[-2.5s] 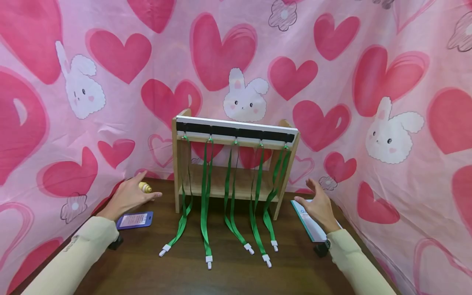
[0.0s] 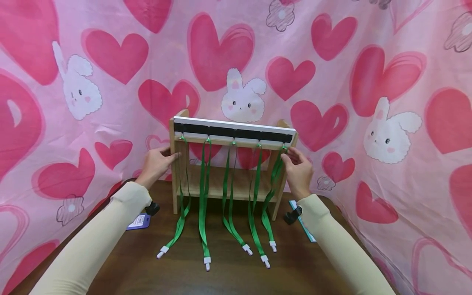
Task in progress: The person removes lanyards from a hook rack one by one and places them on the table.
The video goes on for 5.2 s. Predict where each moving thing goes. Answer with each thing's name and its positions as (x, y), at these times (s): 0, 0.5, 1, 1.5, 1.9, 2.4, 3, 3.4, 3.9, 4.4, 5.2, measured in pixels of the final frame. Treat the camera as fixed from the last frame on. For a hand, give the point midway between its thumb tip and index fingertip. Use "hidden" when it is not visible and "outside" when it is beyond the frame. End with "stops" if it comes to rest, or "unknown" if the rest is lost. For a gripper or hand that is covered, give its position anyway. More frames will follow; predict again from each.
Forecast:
green lanyard with white clip: (270, 196) (269, 197) (274, 198) (278, 198) (278, 196) (277, 194) (278, 194) (281, 194) (290, 198) (299, 203) (295, 228)
right hand: (287, 150) (282, 146) (285, 147) (287, 148) (286, 150) (285, 150) (287, 151) (293, 148) (302, 152) (308, 163) (294, 193)

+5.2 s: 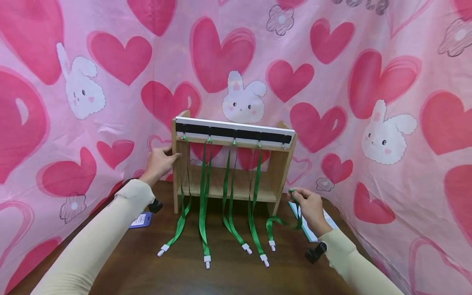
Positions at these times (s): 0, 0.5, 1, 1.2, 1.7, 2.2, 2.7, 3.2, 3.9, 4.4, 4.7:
green lanyard with white clip: (294, 226) (283, 234) (280, 234) stops
right hand: (293, 193) (282, 206) (279, 213) (280, 216) (281, 220) (280, 218) (285, 208) (291, 178) (284, 146) (266, 146) (263, 147)

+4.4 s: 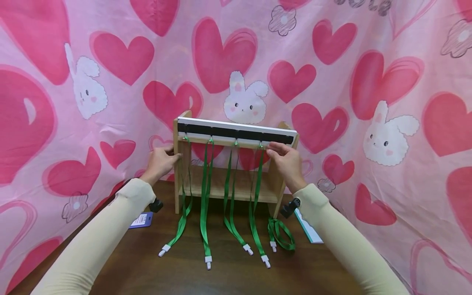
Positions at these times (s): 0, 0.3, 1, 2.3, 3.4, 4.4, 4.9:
green lanyard with white clip: (253, 208) (253, 208) (253, 206) (254, 205) (256, 205) (260, 213) (261, 240)
right hand: (268, 146) (265, 147) (258, 146) (259, 150) (263, 151) (278, 174) (265, 206)

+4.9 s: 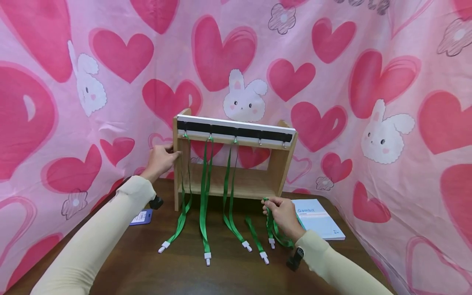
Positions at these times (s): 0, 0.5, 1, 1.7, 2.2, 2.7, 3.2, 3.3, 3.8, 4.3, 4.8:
right hand: (264, 203) (256, 223) (255, 222) (255, 221) (255, 222) (255, 224) (256, 222) (258, 220) (262, 191) (250, 160) (237, 145)

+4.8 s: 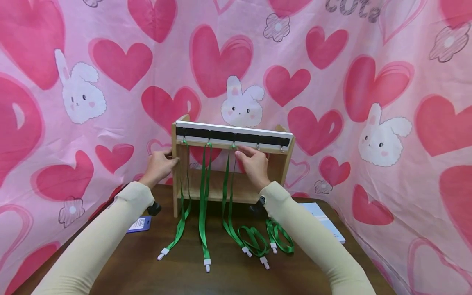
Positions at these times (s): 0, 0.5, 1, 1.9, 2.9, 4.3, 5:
green lanyard with white clip: (227, 210) (226, 209) (226, 208) (229, 209) (222, 220) (229, 237) (229, 237)
right hand: (236, 149) (227, 148) (230, 148) (231, 150) (216, 170) (226, 209) (227, 207)

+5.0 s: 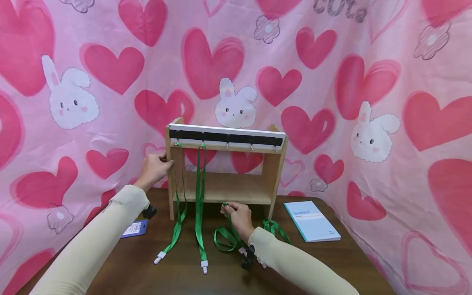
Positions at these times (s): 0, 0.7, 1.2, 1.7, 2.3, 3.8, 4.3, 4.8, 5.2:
right hand: (222, 208) (223, 207) (223, 209) (220, 209) (215, 222) (222, 207) (216, 170) (204, 152) (198, 149)

